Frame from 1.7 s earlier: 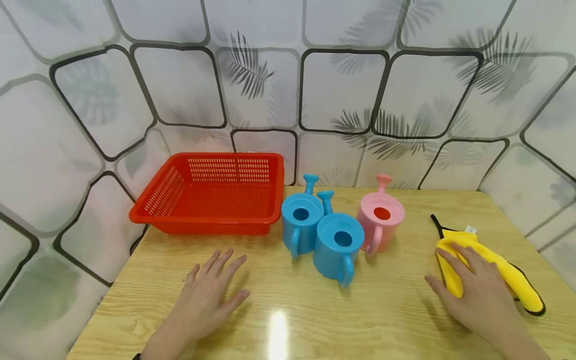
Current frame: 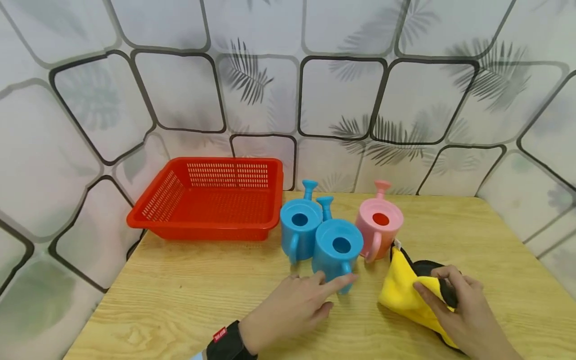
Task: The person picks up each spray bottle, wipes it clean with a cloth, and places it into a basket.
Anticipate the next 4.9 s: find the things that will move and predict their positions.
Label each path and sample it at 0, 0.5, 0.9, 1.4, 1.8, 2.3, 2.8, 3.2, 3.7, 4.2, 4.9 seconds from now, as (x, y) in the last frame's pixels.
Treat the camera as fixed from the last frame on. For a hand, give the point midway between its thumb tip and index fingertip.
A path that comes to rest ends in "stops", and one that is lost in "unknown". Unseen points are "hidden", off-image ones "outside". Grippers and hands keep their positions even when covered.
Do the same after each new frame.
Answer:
blue plastic watering can: (337, 250) (320, 262) (330, 289) (329, 281) (319, 267) (325, 272) (324, 272) (325, 275) (325, 269) (321, 263) (321, 269)
yellow cloth with black trim: (416, 292) (411, 294) (404, 308) (387, 315) (379, 309) (370, 303) (363, 310) (362, 311) (362, 275) (359, 281) (360, 281)
left hand: (342, 292) (300, 273) (301, 270) (305, 263) (293, 256) (302, 258) (303, 262) (304, 264) (298, 261) (288, 256) (290, 264)
right hand: (420, 283) (402, 278) (379, 287) (351, 265) unknown

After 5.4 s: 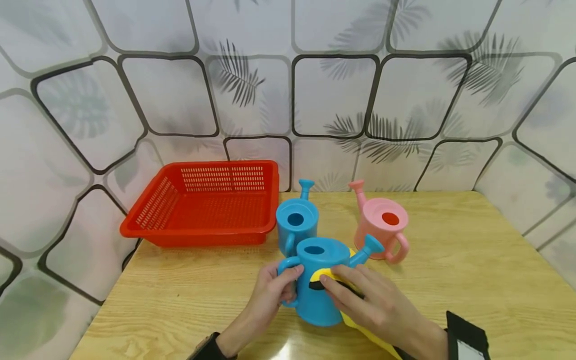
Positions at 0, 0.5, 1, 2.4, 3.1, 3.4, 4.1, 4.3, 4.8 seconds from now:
blue plastic watering can: (320, 280) (317, 284) (315, 281) (304, 268) (307, 272) (311, 281) stops
yellow cloth with black trim: (355, 318) (360, 313) (360, 312) (353, 282) (354, 279) (358, 322) (367, 312) stops
left hand: (295, 274) (291, 276) (289, 273) (272, 263) (271, 267) (278, 271) stops
right hand: (326, 292) (333, 281) (333, 278) (324, 322) (327, 310) (331, 292) (341, 269) (341, 269) (337, 274)

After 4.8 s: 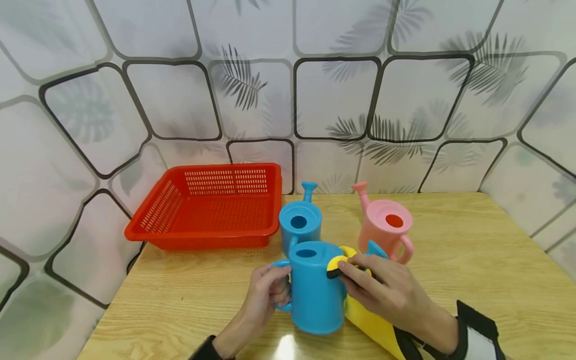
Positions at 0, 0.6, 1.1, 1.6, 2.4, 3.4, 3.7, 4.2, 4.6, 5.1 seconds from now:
blue plastic watering can: (317, 287) (309, 273) (296, 261) (299, 265) (315, 284) (317, 287) (312, 279) (304, 269) (303, 268) (309, 278)
yellow cloth with black trim: (369, 316) (360, 321) (357, 316) (358, 316) (362, 317) (368, 315) (363, 316) (358, 313) (358, 313) (362, 313)
left hand: (283, 275) (272, 267) (258, 260) (262, 263) (281, 277) (281, 277) (276, 273) (266, 267) (265, 266) (271, 274)
right hand: (341, 277) (334, 299) (335, 306) (337, 304) (345, 284) (351, 274) (347, 281) (341, 288) (338, 291) (346, 277)

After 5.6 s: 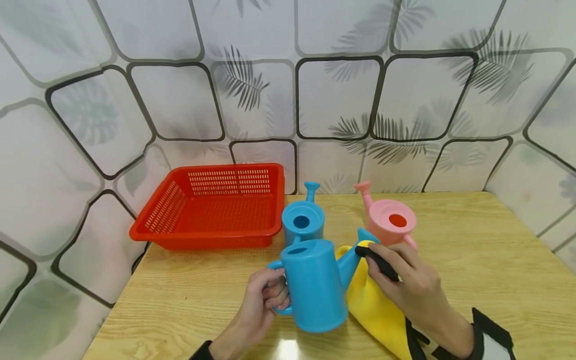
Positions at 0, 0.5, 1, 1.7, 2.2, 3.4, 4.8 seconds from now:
blue plastic watering can: (315, 285) (314, 285) (316, 282) (312, 278) (312, 279) (318, 272) (312, 256)
yellow cloth with black trim: (374, 305) (376, 305) (370, 310) (363, 314) (361, 314) (376, 302) (361, 309)
left hand: (276, 279) (274, 279) (278, 278) (274, 277) (274, 278) (281, 278) (277, 267)
right hand: (369, 257) (372, 255) (359, 265) (349, 282) (348, 285) (374, 259) (350, 278)

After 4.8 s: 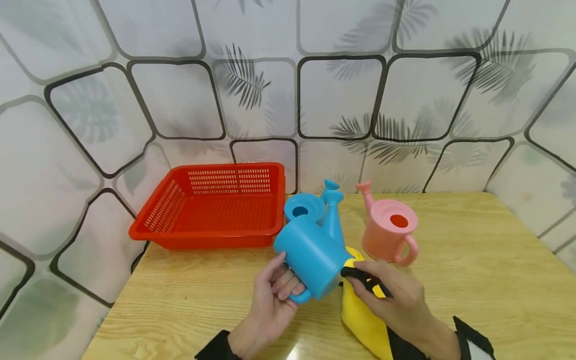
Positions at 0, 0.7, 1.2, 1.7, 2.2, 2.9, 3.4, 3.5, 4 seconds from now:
yellow cloth with black trim: (364, 310) (356, 304) (357, 305) (357, 311) (366, 310) (365, 310) (356, 314) (355, 313) (356, 291)
right hand: (352, 278) (331, 305) (332, 307) (345, 292) (361, 275) (359, 275) (342, 290) (338, 294) (326, 312)

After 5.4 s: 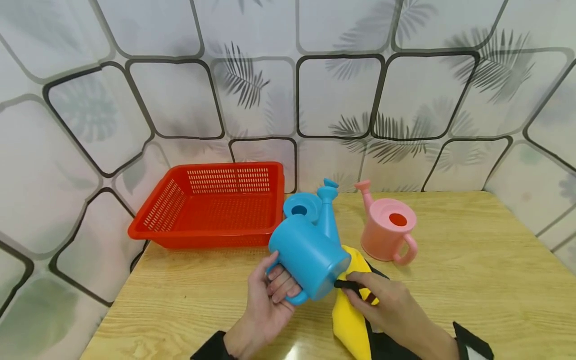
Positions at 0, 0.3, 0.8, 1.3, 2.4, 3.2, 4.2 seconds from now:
blue plastic watering can: (310, 256) (308, 256) (309, 256) (307, 255) (307, 258) (330, 279) (327, 275)
yellow cloth with black trim: (354, 310) (358, 310) (358, 309) (351, 311) (373, 302) (335, 265) (365, 276)
left hand: (273, 266) (271, 266) (272, 267) (270, 266) (287, 276) (309, 309) (301, 302)
right hand: (344, 290) (351, 282) (352, 284) (340, 296) (366, 268) (327, 272) (335, 319)

